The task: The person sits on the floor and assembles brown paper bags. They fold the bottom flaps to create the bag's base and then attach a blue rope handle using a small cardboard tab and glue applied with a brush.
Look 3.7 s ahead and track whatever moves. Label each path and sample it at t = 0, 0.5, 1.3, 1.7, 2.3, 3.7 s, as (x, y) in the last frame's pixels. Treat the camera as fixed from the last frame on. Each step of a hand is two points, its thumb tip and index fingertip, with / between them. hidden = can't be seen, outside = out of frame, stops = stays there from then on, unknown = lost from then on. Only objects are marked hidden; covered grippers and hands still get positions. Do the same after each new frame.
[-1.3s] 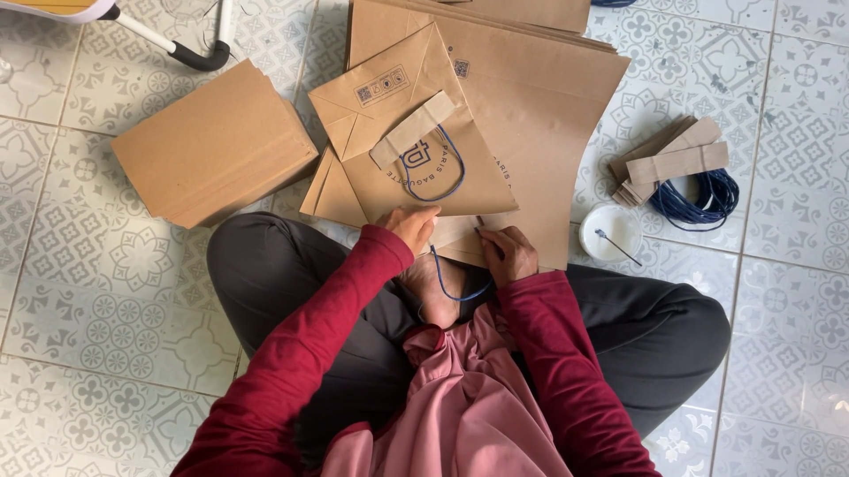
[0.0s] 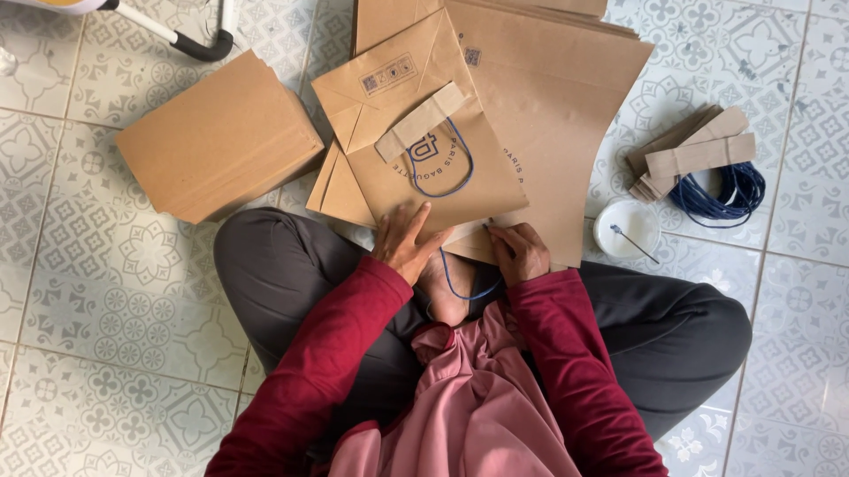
left hand: (424, 253)/(450, 231) (431, 252)/(439, 236) (426, 247)/(442, 236) (421, 247)/(427, 242) (422, 244)/(429, 237) (423, 242)/(429, 223)

